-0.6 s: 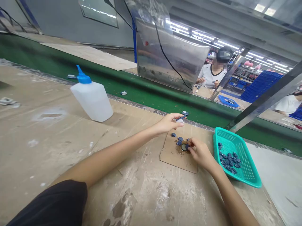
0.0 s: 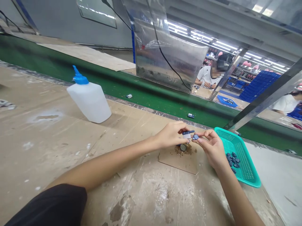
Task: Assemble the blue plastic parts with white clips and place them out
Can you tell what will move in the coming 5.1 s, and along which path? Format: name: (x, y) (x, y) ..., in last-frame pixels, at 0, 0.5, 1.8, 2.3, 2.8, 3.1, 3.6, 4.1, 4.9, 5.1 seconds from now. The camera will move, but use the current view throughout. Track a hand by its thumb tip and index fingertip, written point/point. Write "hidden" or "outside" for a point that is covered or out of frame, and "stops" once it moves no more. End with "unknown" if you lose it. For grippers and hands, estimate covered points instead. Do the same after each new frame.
blue part with white clip: (188, 134) (187, 138) (206, 141) (185, 116) stops
blue part with white clip: (129, 96) (129, 96) (129, 96) (157, 106) (168, 110) (174, 118) (176, 124) (181, 132) (183, 140) (181, 142)
small blue plastic cap: (195, 137) (193, 138) (204, 140) hidden hidden hidden hidden hidden hidden hidden
small blue plastic cap: hidden hidden hidden hidden hidden (205, 138) (188, 146) (187, 147) (190, 140) (188, 142)
left hand: (188, 140)/(190, 133) (189, 143)/(190, 138) (196, 138)/(203, 133) (164, 108)/(165, 104) (168, 112)/(168, 106) (174, 122)/(176, 114) (179, 129)/(181, 121) (183, 139)/(186, 129) (186, 146)/(187, 140) (186, 146)/(187, 140)
right hand: (199, 139)/(206, 137) (194, 141)/(205, 137) (209, 137)/(202, 127) (223, 148)/(215, 142) (224, 141)/(222, 137) (207, 140)/(205, 135) (190, 148)/(189, 146) (190, 149)/(188, 147) (191, 143)/(201, 139) (190, 144)/(199, 141)

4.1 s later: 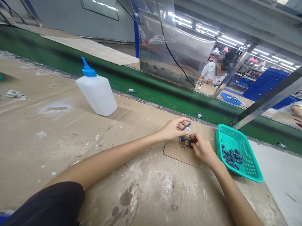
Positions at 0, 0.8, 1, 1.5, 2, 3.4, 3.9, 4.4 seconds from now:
blue part with white clip: (187, 126) (190, 134) (188, 135) (198, 141) (215, 128) (187, 108) stops
blue part with white clip: (132, 90) (132, 90) (132, 90) (132, 90) (132, 90) (179, 122) (182, 126) (185, 130)
small blue plastic cap: (191, 142) (195, 135) (193, 136) (201, 144) (211, 129) hidden hidden hidden
small blue plastic cap: hidden hidden hidden hidden hidden (210, 137) (203, 140) (192, 141)
left hand: (188, 134)/(191, 124) (191, 140)/(192, 134) (191, 141)/(191, 135) (195, 144)/(201, 138) (202, 129)/(210, 123) (181, 127)/(185, 119) (185, 132)/(189, 126) (184, 136)/(188, 130)
right hand: (194, 144)/(192, 142) (196, 137)/(206, 134) (195, 138)/(204, 136) (205, 141)/(201, 135) (219, 141)/(215, 123) (211, 139)/(212, 137) (205, 140)/(204, 137) (194, 144)/(190, 140)

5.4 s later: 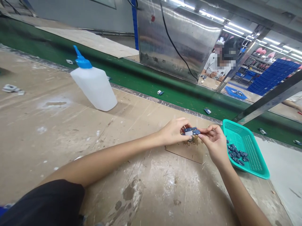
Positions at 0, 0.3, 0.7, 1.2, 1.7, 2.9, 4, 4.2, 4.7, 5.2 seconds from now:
blue part with white clip: (190, 131) (190, 132) (191, 136) (191, 135) (206, 146) (190, 100) stops
blue part with white clip: (160, 92) (160, 92) (160, 92) (160, 92) (160, 92) hidden (186, 116) (188, 118) (188, 119) (189, 126)
small blue plastic cap: (197, 132) (196, 132) (197, 135) (197, 134) (210, 147) hidden hidden hidden hidden hidden
small blue plastic cap: hidden hidden hidden hidden hidden hidden (199, 133) (200, 132) (194, 137) (199, 131)
left hand: (191, 137)/(192, 131) (192, 138)/(192, 133) (194, 140)/(192, 136) (194, 138)/(192, 135) (203, 147)/(211, 143) (196, 108)/(195, 104) (188, 123)/(191, 117) (188, 124)/(192, 118) (192, 127)/(194, 119) (193, 134)/(194, 126)
right hand: (199, 135)/(209, 131) (198, 135)/(206, 132) (198, 137)/(207, 135) (200, 137)/(206, 132) (215, 147)/(194, 127) (227, 140)/(220, 138) (200, 133)/(197, 129) (202, 132)/(199, 129) (196, 138)/(194, 135) (201, 133)/(205, 131)

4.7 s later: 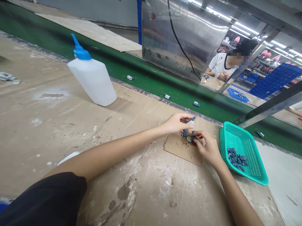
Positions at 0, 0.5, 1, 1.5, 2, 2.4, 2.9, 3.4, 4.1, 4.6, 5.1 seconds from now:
blue part with white clip: (191, 121) (191, 128) (194, 134) (201, 143) (176, 97) (208, 113) stops
blue part with white clip: (167, 97) (167, 97) (167, 97) (167, 97) (167, 97) (181, 102) (201, 109) (202, 114) (217, 129) (233, 136) (202, 103)
small blue plastic cap: (193, 138) (199, 132) (200, 134) (207, 145) hidden hidden hidden hidden hidden hidden hidden
small blue plastic cap: hidden hidden hidden hidden hidden hidden (210, 135) (195, 139) (208, 130) (210, 136) hidden
left hand: (193, 128)/(195, 119) (194, 135)/(195, 127) (196, 140)/(197, 133) (202, 147)/(208, 142) (184, 103)/(184, 101) (199, 112)/(200, 109) (191, 111)/(192, 107) (196, 118)/(196, 111) (199, 134)/(201, 129) (204, 138)/(209, 133) (183, 105)/(183, 102)
right hand: (196, 140)/(194, 137) (202, 135)/(206, 132) (203, 136)/(211, 135) (211, 142)/(199, 130) (229, 143)/(223, 141) (227, 140)/(226, 139) (213, 136)/(209, 133) (196, 141)/(193, 141) (209, 132)/(220, 132) (214, 135)/(210, 130) (231, 142)/(227, 136)

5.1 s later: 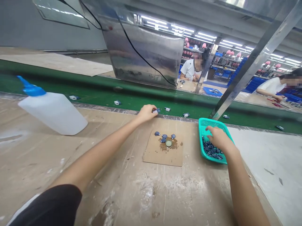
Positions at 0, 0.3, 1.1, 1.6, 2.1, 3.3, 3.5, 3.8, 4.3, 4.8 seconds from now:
blue part with white clip: (156, 111) (150, 108) stops
blue part with white clip: (167, 109) (167, 109) (169, 119) (167, 120) (169, 132) (149, 117) (145, 114) stops
blue part with white clip: (117, 102) (117, 102) (117, 102) (117, 102) (117, 102) (117, 102) (134, 105) (160, 109) (153, 121) (146, 121)
small blue plastic cap: hidden hidden (172, 142) (171, 143) (179, 130) hidden hidden hidden hidden hidden
left hand: (158, 114)/(158, 111) (167, 113)/(173, 104) (169, 124)/(167, 121) (168, 125)/(168, 119) (173, 138)/(174, 131) (151, 109)/(156, 104) (163, 112)/(166, 111) (164, 112)/(167, 111) (160, 123)/(160, 119) (159, 122)/(156, 123)
right hand: (208, 136)/(204, 131) (214, 142)/(207, 141) (174, 142)/(171, 141) (174, 143)/(171, 142) (181, 131)/(189, 128) (210, 141)/(203, 139) (209, 136)/(205, 136) (210, 143)/(205, 140) (206, 143)/(204, 143) (199, 128)/(200, 126)

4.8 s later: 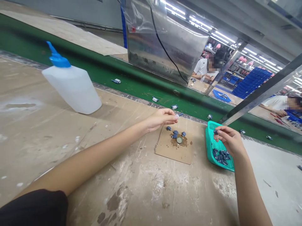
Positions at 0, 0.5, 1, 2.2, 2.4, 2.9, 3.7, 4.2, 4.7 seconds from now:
blue part with white clip: (176, 116) (161, 116) (165, 122) (184, 114) (173, 102) (179, 106) stops
blue part with white clip: (155, 99) (155, 99) (155, 99) (155, 99) (155, 99) (162, 101) (173, 105) (176, 114) (191, 126)
small blue plastic cap: (216, 132) (183, 135) (179, 140) hidden hidden hidden hidden hidden hidden
small blue plastic cap: hidden hidden hidden hidden hidden hidden (185, 137) (185, 136) (200, 128)
left hand: (178, 118)/(174, 118) (177, 123)/(176, 117) (177, 128)/(178, 122) (174, 118)/(177, 114) (165, 105)/(166, 103) (189, 113)/(194, 111) (174, 107)/(171, 105) (179, 116)/(181, 111) (191, 131)/(188, 126)
right hand: (216, 131)/(216, 130) (185, 136)/(184, 134) (182, 139)/(180, 140) (205, 129)/(206, 121) (214, 138)/(211, 135) (214, 137)/(211, 138) (187, 139)/(183, 138) (187, 137)/(185, 135) (204, 129)/(208, 127)

